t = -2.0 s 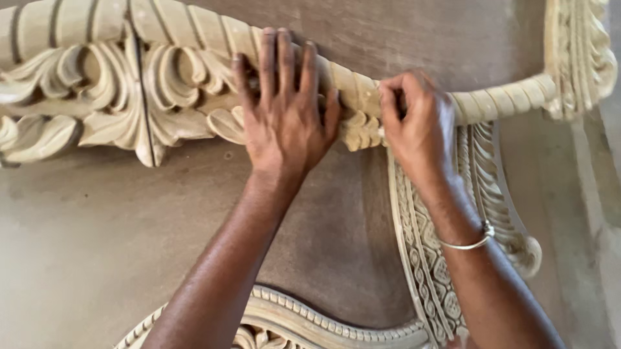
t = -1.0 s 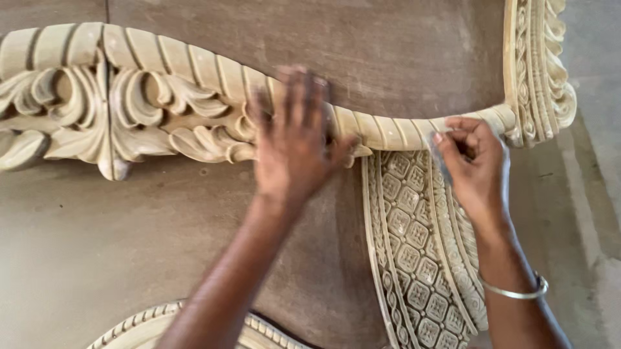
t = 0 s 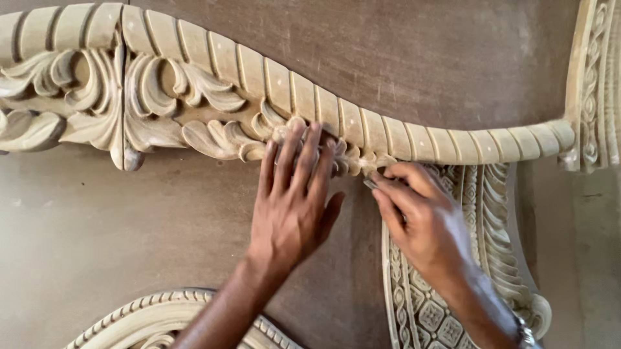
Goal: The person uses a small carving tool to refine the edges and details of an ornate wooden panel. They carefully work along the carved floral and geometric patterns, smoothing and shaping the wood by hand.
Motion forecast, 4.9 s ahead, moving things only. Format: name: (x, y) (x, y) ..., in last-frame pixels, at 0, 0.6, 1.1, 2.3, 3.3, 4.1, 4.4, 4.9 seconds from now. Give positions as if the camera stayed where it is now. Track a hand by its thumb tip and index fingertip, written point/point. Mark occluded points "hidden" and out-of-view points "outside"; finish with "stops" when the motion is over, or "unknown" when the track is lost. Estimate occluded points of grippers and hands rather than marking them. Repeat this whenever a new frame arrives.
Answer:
small folded piece of gray sandpaper: (373, 181) (368, 178) (355, 182) (258, 201) (233, 147) (218, 164) (231, 167) (246, 142)
left hand: (338, 194)/(331, 144) (333, 166)/(331, 121) (323, 218)/(339, 183) (238, 192)/(228, 146) (217, 196)/(209, 146) (160, 186)/(145, 131) (142, 179)/(140, 130) (147, 183)/(140, 132)
right hand: (381, 184)/(380, 173) (382, 194)/(368, 173) (371, 193)/(360, 171) (284, 213)/(263, 190) (272, 147)/(229, 135) (247, 177)/(207, 139) (241, 190)/(216, 138) (225, 170)/(191, 124)

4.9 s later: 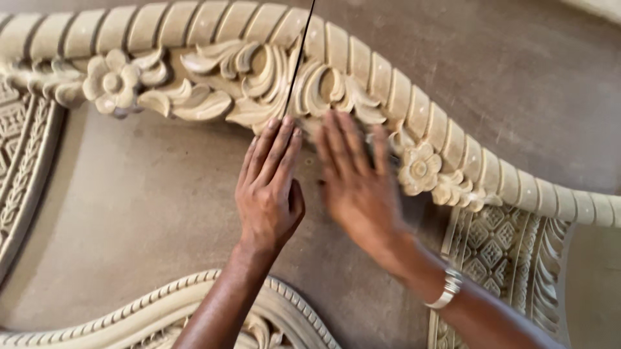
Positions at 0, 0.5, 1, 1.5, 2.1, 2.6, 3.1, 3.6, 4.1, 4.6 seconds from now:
small folded piece of gray sandpaper: (372, 157) (393, 137) (377, 167) (358, 202) (345, 174) (335, 151) (327, 140) (320, 129) (323, 170) hidden
left hand: (281, 175)/(295, 129) (381, 198)/(385, 150) (359, 195)/(377, 152) (324, 193)/(326, 149) (274, 174)/(251, 131) (288, 159)/(258, 112) (294, 150)/(269, 106) (285, 150)/(275, 110) (281, 147)/(270, 106) (282, 146)/(274, 109)
right hand: (337, 176)/(329, 130) (420, 153)/(396, 128) (434, 176)/(403, 157) (393, 221)/(355, 197) (327, 184)/(292, 149) (362, 184)/(329, 157) (325, 157)/(291, 123) (323, 178)/(316, 132) (348, 193)/(333, 153) (380, 127)/(344, 81)

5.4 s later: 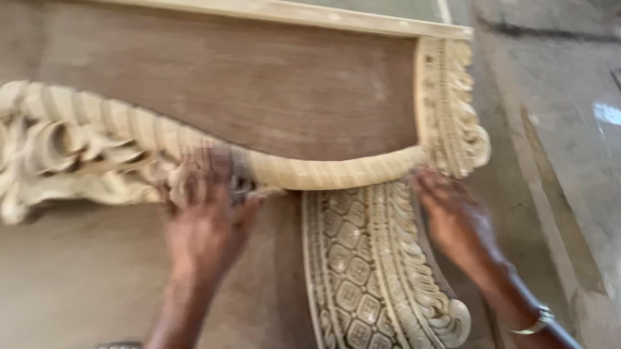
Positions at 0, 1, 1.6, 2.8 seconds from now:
small folded piece of gray sandpaper: hidden (513, 154) hidden (538, 190)
left hand: (258, 197)/(218, 150) (471, 259)/(467, 250) (491, 177)/(495, 147) (518, 137)/(511, 123)
right hand: (437, 199)/(413, 170) (511, 191)/(515, 155) (575, 207)/(572, 166) (548, 195)/(534, 191)

